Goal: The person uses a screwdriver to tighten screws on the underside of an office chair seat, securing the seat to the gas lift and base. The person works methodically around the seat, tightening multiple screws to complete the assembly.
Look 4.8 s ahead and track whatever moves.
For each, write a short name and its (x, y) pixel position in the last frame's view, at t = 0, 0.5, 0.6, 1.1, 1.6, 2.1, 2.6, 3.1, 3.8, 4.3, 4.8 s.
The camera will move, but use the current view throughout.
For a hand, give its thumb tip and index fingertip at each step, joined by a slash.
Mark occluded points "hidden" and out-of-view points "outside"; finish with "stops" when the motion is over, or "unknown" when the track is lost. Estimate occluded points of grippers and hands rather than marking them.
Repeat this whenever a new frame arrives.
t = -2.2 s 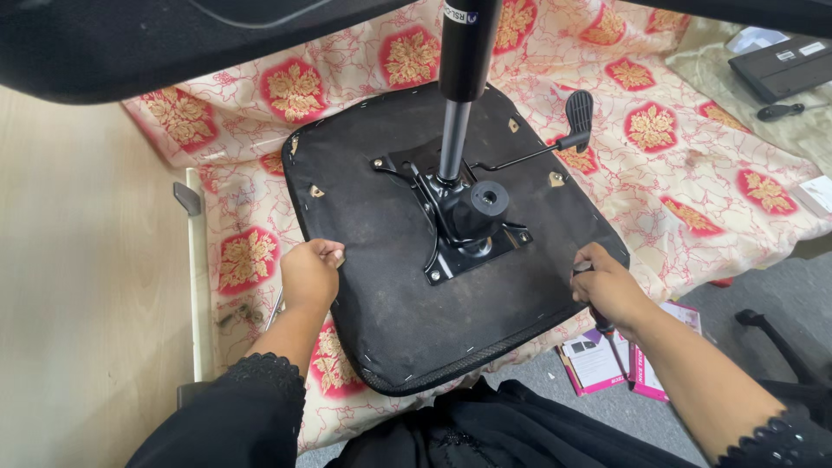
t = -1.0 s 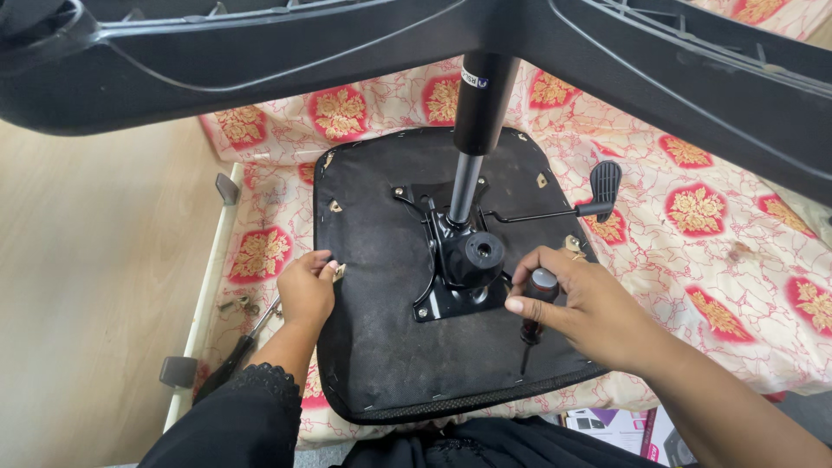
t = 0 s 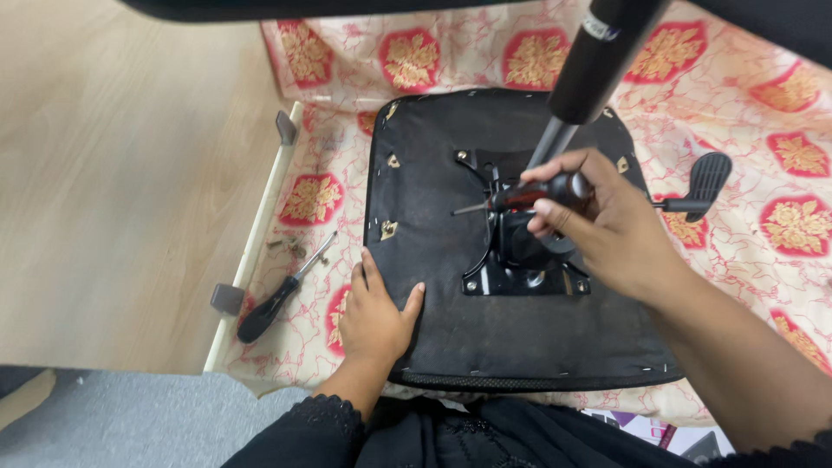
red and black screwdriver: (526, 196) (444, 144) (441, 150) (432, 158) (422, 158) (400, 181) (395, 180) (392, 178) (397, 200) (387, 196) (377, 193)
right hand: (539, 204)/(541, 179) (459, 132)/(473, 106) (453, 135)/(465, 108) (439, 141)/(451, 118) (418, 147)/(431, 120) (395, 153)/(421, 131) (366, 144)/(378, 135) (377, 158)/(388, 148) (386, 162)/(418, 184) (378, 181)/(385, 174) (374, 188)/(388, 163)

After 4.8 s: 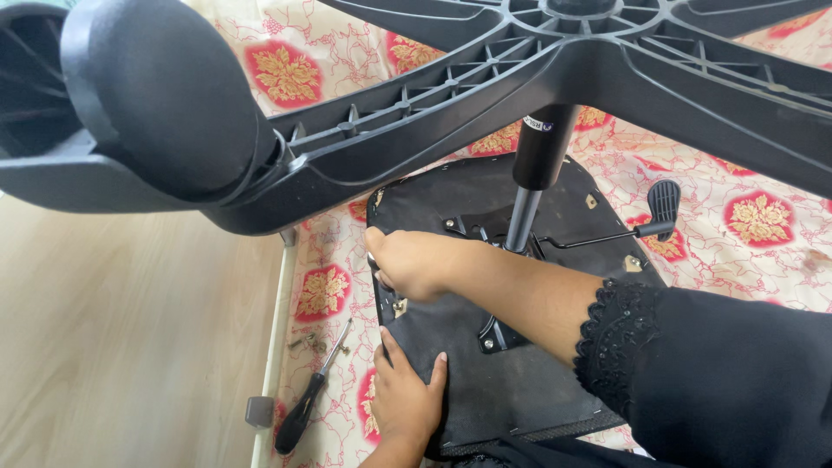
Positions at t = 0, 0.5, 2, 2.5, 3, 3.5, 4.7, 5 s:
left hand: (443, 357)/(378, 330) (442, 356)/(378, 330) (444, 360)/(379, 328) (445, 362)/(389, 317) (443, 367)/(391, 318) (441, 371)/(392, 319) stops
right hand: (380, 275)/(386, 249) (353, 272)/(355, 258) (386, 257)/(389, 248) (373, 249)/(390, 245) (375, 267)/(376, 258) (381, 270)/(374, 251) (383, 247)/(419, 256) (364, 253)/(389, 253)

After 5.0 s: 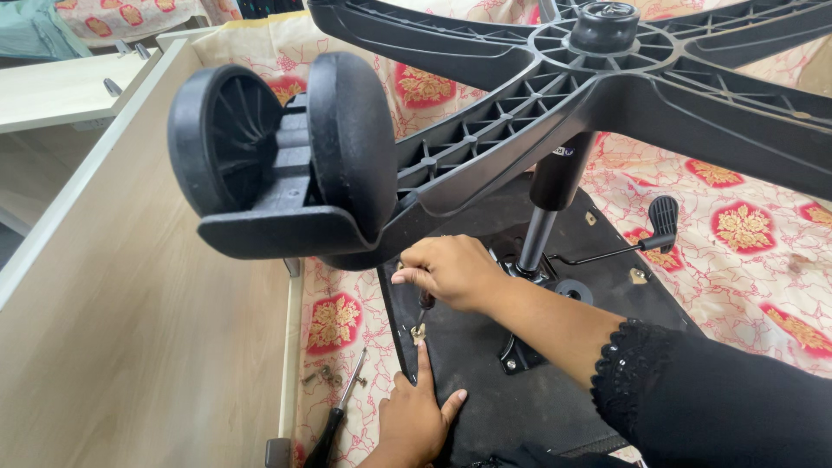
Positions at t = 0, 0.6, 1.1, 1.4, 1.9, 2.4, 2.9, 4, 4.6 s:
red and black screwdriver: (426, 298) (433, 302) (428, 311) (426, 316) (425, 305) (420, 322) (412, 297) (418, 296) (419, 294)
left hand: (464, 394)/(417, 343) (465, 395)/(417, 343) (466, 394)/(418, 343) (466, 394)/(418, 342) (466, 394)/(418, 343) (436, 348)/(401, 314) (424, 317)/(420, 324) (432, 303)/(425, 297) (431, 294)/(431, 287)
right hand: (396, 277)/(417, 276) (430, 283)/(440, 273) (441, 307)/(439, 290) (444, 321)/(428, 290) (436, 299)/(434, 290) (435, 309)/(435, 297) (424, 295)/(388, 287) (416, 289)/(429, 282) (428, 287)/(440, 287)

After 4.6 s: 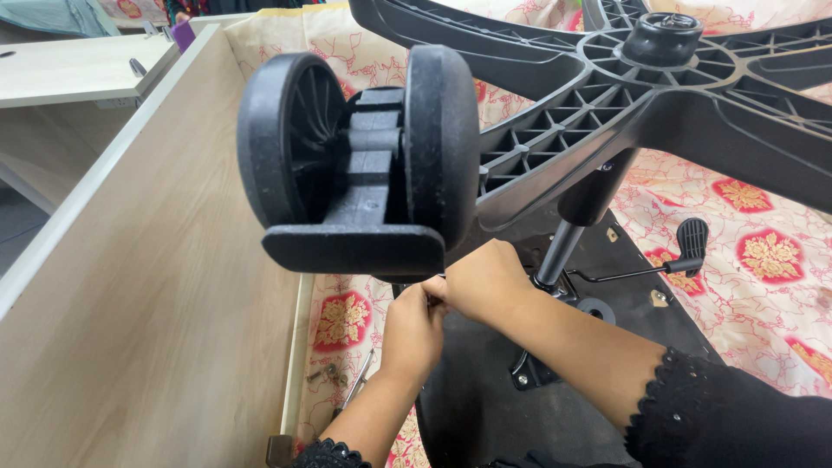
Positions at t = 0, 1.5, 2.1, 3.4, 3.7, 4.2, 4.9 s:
left hand: (446, 298)/(447, 291) (447, 307)/(440, 291) (446, 301)/(434, 298) (445, 302)/(426, 281) (449, 305)/(430, 284) (435, 298)/(435, 270) (434, 307)/(426, 279)
right hand: (444, 291)/(456, 292) (435, 297)/(438, 275) (420, 286)/(469, 281) (415, 299)/(441, 282) (431, 299)/(418, 289) (429, 278)/(449, 265) (419, 291)/(435, 276)

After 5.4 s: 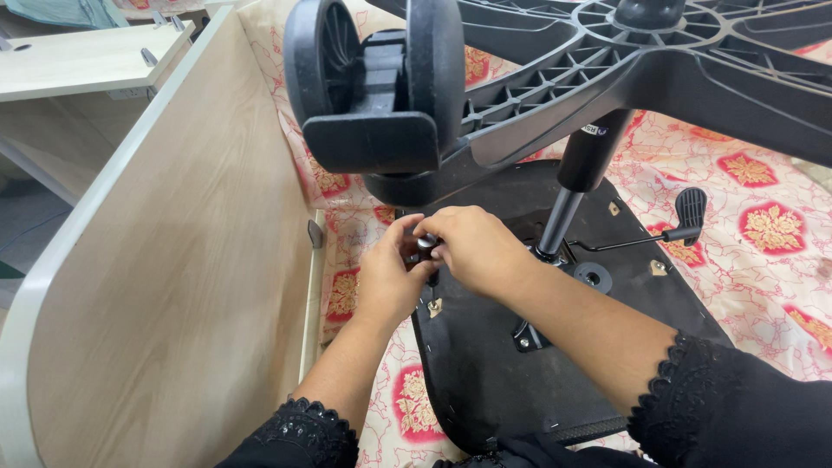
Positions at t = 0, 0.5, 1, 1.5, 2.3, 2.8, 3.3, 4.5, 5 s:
red and black screwdriver: (429, 260) (427, 261) (436, 260) (433, 264) (438, 268) (436, 260) (446, 266) (436, 264) (446, 268)
left hand: (436, 264)/(424, 221) (442, 262)/(432, 232) (441, 265)/(441, 243) (457, 269)/(446, 247) (455, 277)/(451, 251) (449, 264)/(442, 245) (472, 280)/(454, 248) (449, 271)/(441, 254) (459, 274)/(459, 256)
right hand: (431, 253)/(424, 235) (427, 246)/(442, 234) (423, 256)/(449, 237) (429, 249)/(458, 248) (438, 261)/(464, 255) (436, 262)/(453, 240) (440, 248)/(472, 246) (436, 261)/(450, 242) (449, 268)/(480, 271)

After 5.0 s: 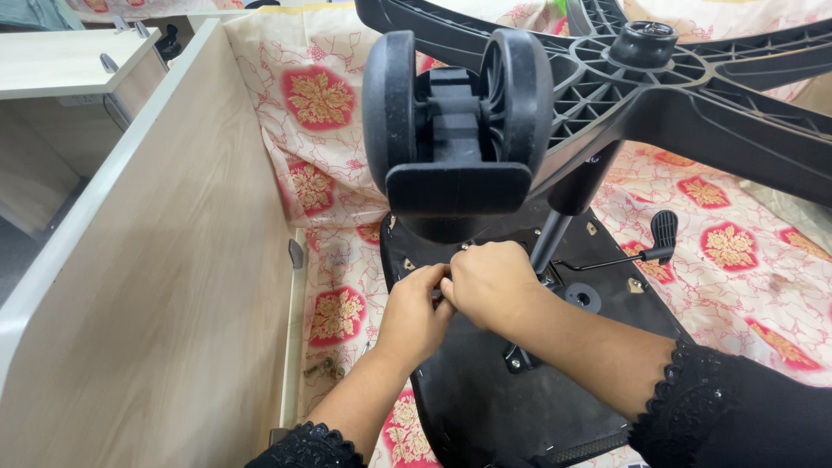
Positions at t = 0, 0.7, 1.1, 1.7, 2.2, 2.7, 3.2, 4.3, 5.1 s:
red and black screwdriver: (442, 286) (446, 297) (480, 306) (576, 311) (577, 315) (567, 310) (576, 313) (589, 346) (594, 383)
left hand: (456, 292)/(455, 273) (451, 312)/(453, 285) (446, 352)/(434, 315) (456, 357)/(429, 320) (449, 367)/(433, 340) (386, 376)/(375, 354) (387, 360)/(392, 355) (465, 357)/(465, 350) (468, 357)/(466, 347)
right hand: (445, 285)/(475, 288) (452, 305)/(475, 288) (479, 310)/(505, 297) (599, 284)/(602, 294) (596, 296)/(599, 293) (595, 302)/(593, 288) (600, 309)/(600, 292) (593, 342)/(595, 325) (599, 403)/(600, 375)

